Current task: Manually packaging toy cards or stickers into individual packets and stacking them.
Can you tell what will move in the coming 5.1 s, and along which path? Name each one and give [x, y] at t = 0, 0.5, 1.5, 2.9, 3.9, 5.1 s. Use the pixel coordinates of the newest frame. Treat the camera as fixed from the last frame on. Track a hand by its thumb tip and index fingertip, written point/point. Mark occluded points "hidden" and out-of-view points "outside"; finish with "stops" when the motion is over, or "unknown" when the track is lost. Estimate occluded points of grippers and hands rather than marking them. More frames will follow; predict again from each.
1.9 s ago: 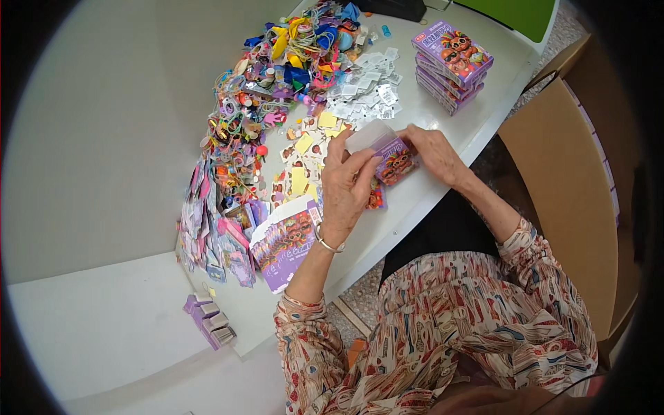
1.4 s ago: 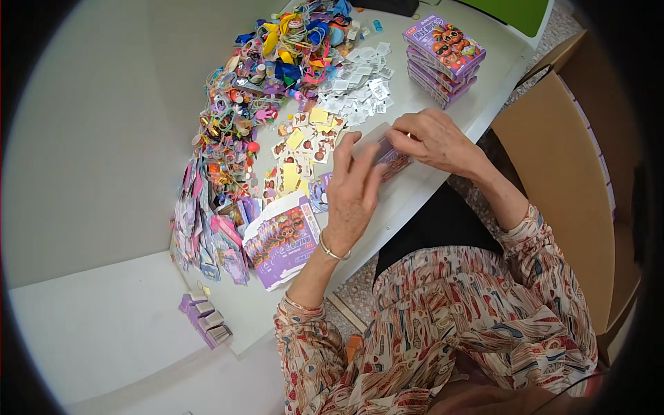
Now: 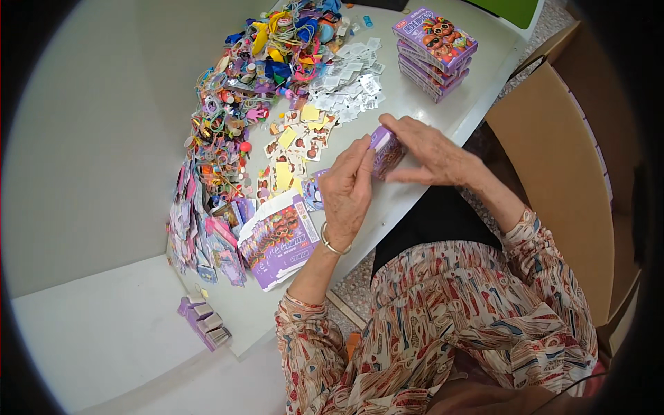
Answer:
purple toy box: [386, 151] [386, 153] [389, 131] [394, 117] stops
purple toy box: [320, 190] [320, 190] [320, 190] [364, 189] [394, 192] [366, 168]
left hand: [372, 156]/[369, 139] [372, 160]/[369, 139] [332, 160]/[312, 134] [365, 211]/[328, 188] [325, 150]/[307, 138] [284, 145]/[286, 142]
right hand: [391, 175]/[385, 125] [381, 180]/[390, 125] [384, 158]/[402, 100] [373, 207]/[371, 153] [398, 206]/[390, 153] [378, 187]/[375, 137]

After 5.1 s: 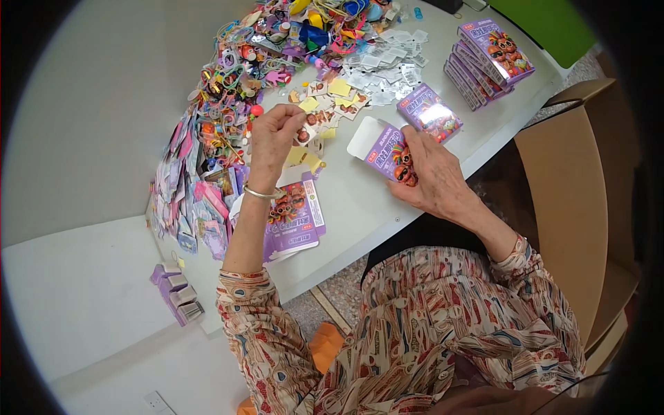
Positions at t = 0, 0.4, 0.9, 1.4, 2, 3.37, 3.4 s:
purple toy box: [395, 158] [387, 159] [388, 153] [388, 151] [383, 156] [384, 146] [384, 145]
small cartoon sticker: [304, 135] [366, 151] hidden hidden hidden hidden hidden
left hand: [304, 115]/[306, 114] [353, 140]/[356, 126] [343, 90]/[334, 79] [341, 80]/[335, 82] [366, 60]/[357, 57] [396, 167]/[396, 151] [393, 165]/[393, 151]
right hand: [398, 180]/[407, 129] [388, 185]/[393, 132] [387, 182]/[400, 131] [386, 175]/[400, 128] [386, 177]/[396, 132] [394, 170]/[399, 127] [392, 171]/[399, 127]

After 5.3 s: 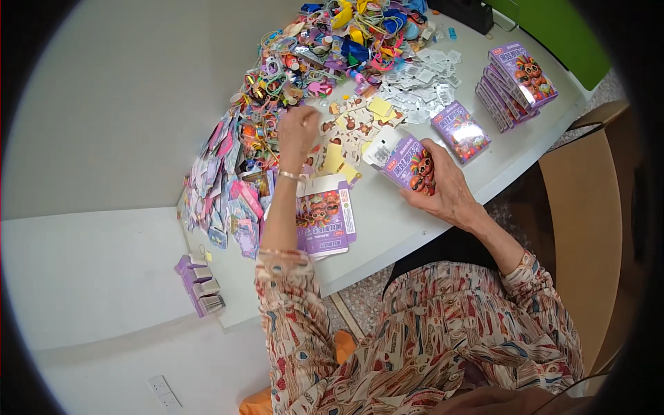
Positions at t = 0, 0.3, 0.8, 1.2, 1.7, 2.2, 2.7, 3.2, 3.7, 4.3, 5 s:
small red ball toy: [309, 112] [309, 112] [309, 112] [309, 112] [309, 112] [309, 112] [350, 126] [392, 143] [406, 132] hidden hidden
left hand: [327, 125]/[328, 120] [299, 119]/[299, 114] [299, 122]/[300, 117] [294, 129]/[295, 121] [280, 105]/[290, 112] [290, 144]/[292, 141] [304, 102]/[301, 99] [383, 137]/[382, 128] [387, 147]/[387, 141] [395, 144]/[395, 139] [393, 169]/[382, 149]

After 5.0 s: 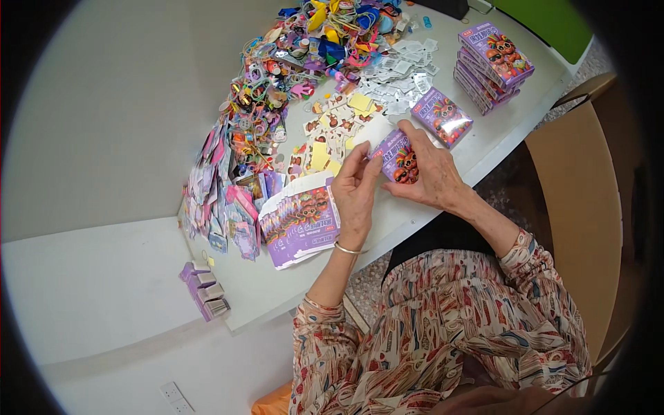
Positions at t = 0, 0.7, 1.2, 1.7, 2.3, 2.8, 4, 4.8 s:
purple toy box: [442, 117] [442, 117] [442, 117] [442, 117] [444, 127] [446, 134] [500, 62] [518, 25]
purple toy box: [396, 159] [404, 168] [401, 175] [404, 174] [432, 121] [450, 119] [505, 44] [523, 12]
stack of purple toy boxes: [493, 67] [493, 67] [493, 67] [493, 67] [493, 67] [493, 67] [493, 67] [514, 37]
left hand: [378, 161]/[366, 142] [389, 173]/[386, 157] [385, 167]/[383, 157] [394, 186]/[389, 158] [407, 114]/[408, 107] [432, 116]/[423, 110] [480, 24]/[459, 21] [513, 21]/[479, 37]
right hand: [393, 185]/[404, 121] [403, 188]/[401, 136] [405, 194]/[396, 142] [398, 194]/[395, 141] [429, 161]/[445, 113] [449, 152]/[471, 119] [516, 39]/[506, 39] [537, 2]/[518, 9]

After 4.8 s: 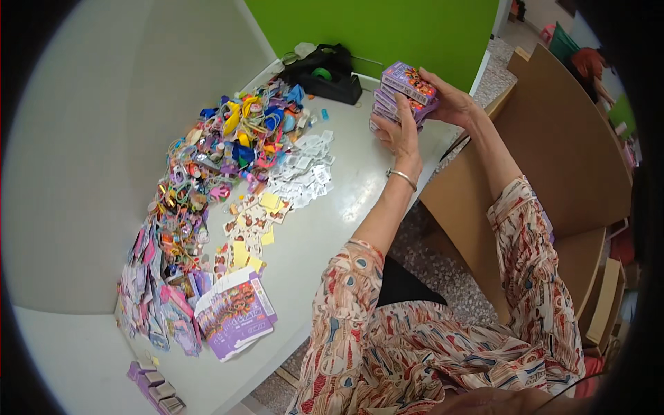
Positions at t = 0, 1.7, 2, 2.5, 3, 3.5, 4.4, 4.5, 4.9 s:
stack of purple toy boxes: [403, 108] hidden [403, 127] stops
purple toy box: [245, 308] [245, 308] [250, 302] [253, 299] [271, 287] [298, 279] [328, 291] [329, 292] [337, 297]
left hand: [399, 96]/[372, 116] [334, 204]/[291, 164] [269, 307]/[234, 283] [272, 303]/[244, 290] [271, 299]/[258, 289] [288, 294]/[255, 275] [313, 298]/[306, 279] [312, 301]/[307, 281] [323, 308]/[304, 267]

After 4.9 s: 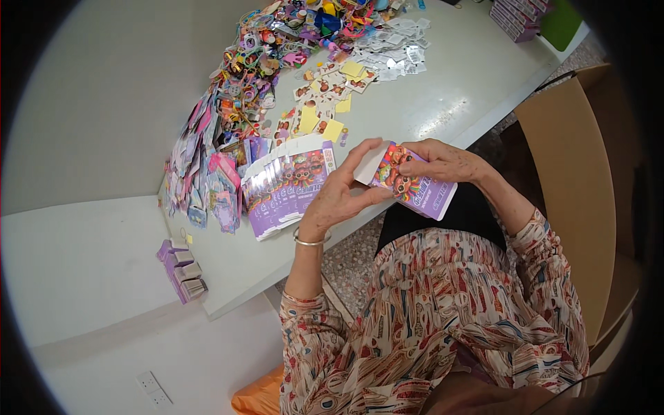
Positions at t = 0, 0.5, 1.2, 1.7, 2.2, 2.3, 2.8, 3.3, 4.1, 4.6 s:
purple toy box: [412, 179] [414, 174] [419, 175] [418, 178] [428, 172] [408, 140] [408, 95] [404, 109] [391, 114] [384, 111]
purple-blue card: hidden hidden hidden hidden hidden hidden [252, 151] [253, 147] [241, 113] [337, 106]
left hand: [390, 193]/[379, 141] [399, 189]/[383, 142] [384, 160]/[384, 148] [380, 168]/[380, 154] [390, 162]/[383, 140] [369, 144]/[366, 129] [373, 135]/[374, 126] [259, 153]/[244, 146] [225, 113]/[226, 114] [314, 113]/[311, 119]
right hand: [398, 167]/[388, 168] [400, 158]/[401, 165] [401, 155]/[405, 161] [400, 160]/[407, 167] [408, 144]/[406, 140] [443, 97]/[416, 98] [413, 135]/[415, 86] [422, 132]/[420, 89] [411, 135]/[408, 94] [399, 136]/[400, 97]

